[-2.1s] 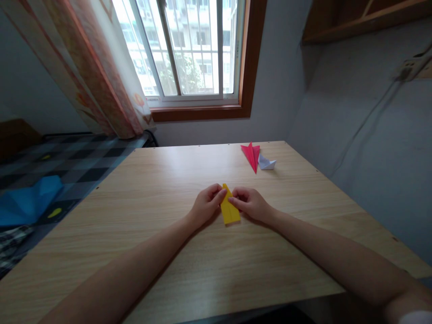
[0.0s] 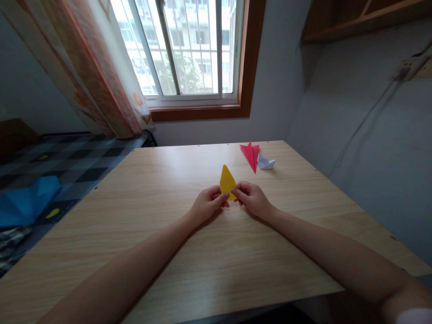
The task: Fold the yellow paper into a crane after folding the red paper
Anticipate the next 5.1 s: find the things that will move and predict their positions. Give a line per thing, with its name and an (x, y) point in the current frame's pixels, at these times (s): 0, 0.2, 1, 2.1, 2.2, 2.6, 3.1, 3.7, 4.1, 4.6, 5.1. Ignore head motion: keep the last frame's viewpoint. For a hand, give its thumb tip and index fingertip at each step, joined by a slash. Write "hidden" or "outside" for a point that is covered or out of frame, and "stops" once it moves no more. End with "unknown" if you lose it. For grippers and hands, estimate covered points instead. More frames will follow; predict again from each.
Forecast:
yellow origami paper crane: (227, 184) (227, 184) (228, 184) (228, 190) (228, 190) (228, 189) (227, 190) (228, 192) stops
right hand: (230, 190)/(233, 196) (230, 190)/(232, 194) (235, 189)/(231, 180) (235, 193)/(230, 194) (235, 193)/(230, 194) (235, 192)/(230, 193) (235, 194)/(228, 195) (232, 188)/(232, 176) (230, 193)/(228, 196) stops

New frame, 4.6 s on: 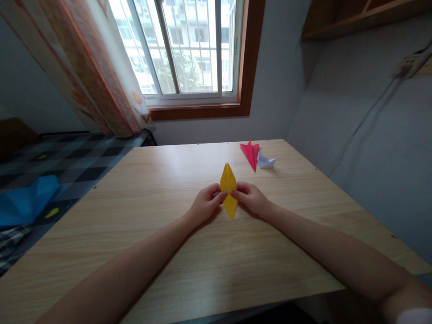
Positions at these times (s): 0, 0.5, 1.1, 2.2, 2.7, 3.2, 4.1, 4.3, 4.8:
yellow origami paper crane: (229, 191) (228, 194) (228, 191) (229, 187) (232, 181) (223, 182) (229, 188) stops
left hand: (230, 193)/(227, 196) (231, 195)/(230, 195) (230, 193)/(228, 195) (227, 189)/(222, 192) (229, 195)/(232, 185) (224, 187)/(224, 185) (230, 193)/(227, 191) stops
right hand: (229, 193)/(228, 195) (228, 195)/(225, 196) (229, 192)/(230, 195) (231, 187)/(232, 191) (233, 187)/(235, 184) (230, 194)/(222, 188) (233, 189)/(231, 169) (235, 189)/(231, 174) (233, 189)/(233, 182)

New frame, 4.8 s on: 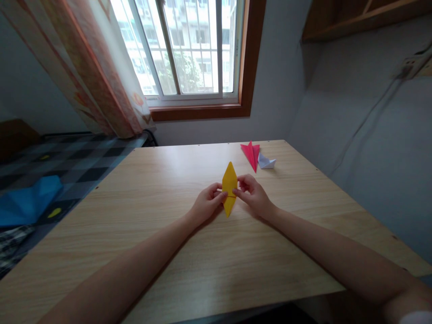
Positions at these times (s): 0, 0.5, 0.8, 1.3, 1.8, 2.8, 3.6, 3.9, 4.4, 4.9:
right hand: (233, 190)/(234, 183) (233, 192)/(228, 187) (233, 192)/(228, 189) (235, 193)/(230, 192) (237, 190)/(232, 188) (229, 191)/(232, 198) (229, 192)/(230, 197) (229, 192)/(232, 198) (229, 194)/(233, 198) (235, 185)/(235, 195)

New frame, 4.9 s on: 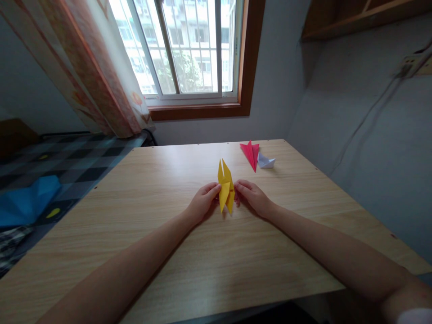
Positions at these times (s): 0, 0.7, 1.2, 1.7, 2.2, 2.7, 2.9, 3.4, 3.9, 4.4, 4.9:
yellow origami paper crane: (226, 188) (225, 188) (231, 195) (232, 197) (238, 208) (238, 207) (239, 207) (239, 207) (240, 206) (240, 207) (234, 203)
left hand: (225, 186)/(227, 190) (227, 189)/(226, 190) (234, 198)/(229, 200) (232, 194)/(228, 195) (225, 187)/(225, 187) (225, 189)/(224, 188) (226, 190)/(223, 189) (227, 190)/(222, 189) (227, 190)/(223, 190) (230, 188)/(225, 192) (224, 185)/(221, 188)
right hand: (234, 184)/(234, 194) (232, 187)/(232, 193) (228, 189)/(228, 190) (228, 179)/(229, 184) (225, 191)/(224, 198) (226, 191)/(224, 197) (225, 191)/(224, 198) (226, 190)/(226, 197) (227, 188)/(227, 193) (227, 191)/(228, 196) (225, 195)/(226, 195)

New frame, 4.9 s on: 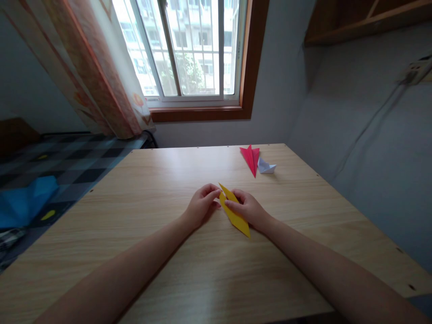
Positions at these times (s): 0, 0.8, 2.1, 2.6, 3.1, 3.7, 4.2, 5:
yellow origami paper crane: (234, 212) (231, 207) (224, 196) (226, 193) (231, 187) (228, 189) (230, 192) (231, 201)
right hand: (224, 203)/(225, 203) (224, 202)/(225, 203) (225, 203)/(222, 202) (226, 202)/(223, 199) (228, 198)/(224, 193) (239, 184)/(222, 193) (233, 194)/(236, 194) (237, 197)/(240, 200)

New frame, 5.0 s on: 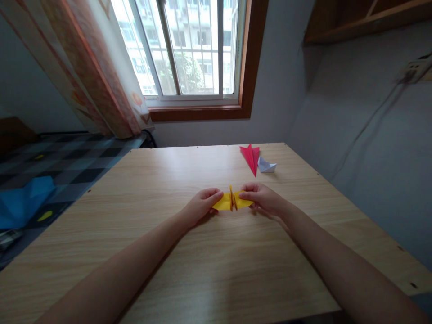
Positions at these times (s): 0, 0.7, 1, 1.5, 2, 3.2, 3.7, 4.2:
left hand: (227, 193)/(225, 202) (227, 193)/(223, 202) (226, 192)/(221, 200) (226, 192)/(221, 201) (226, 192)/(222, 201) (224, 191)/(221, 199) (219, 188)/(218, 196) (220, 191)/(224, 192)
right hand: (238, 196)/(241, 199) (243, 195)/(247, 197) (244, 191)/(248, 194) (244, 193)/(248, 195) (244, 193)/(247, 195) stops

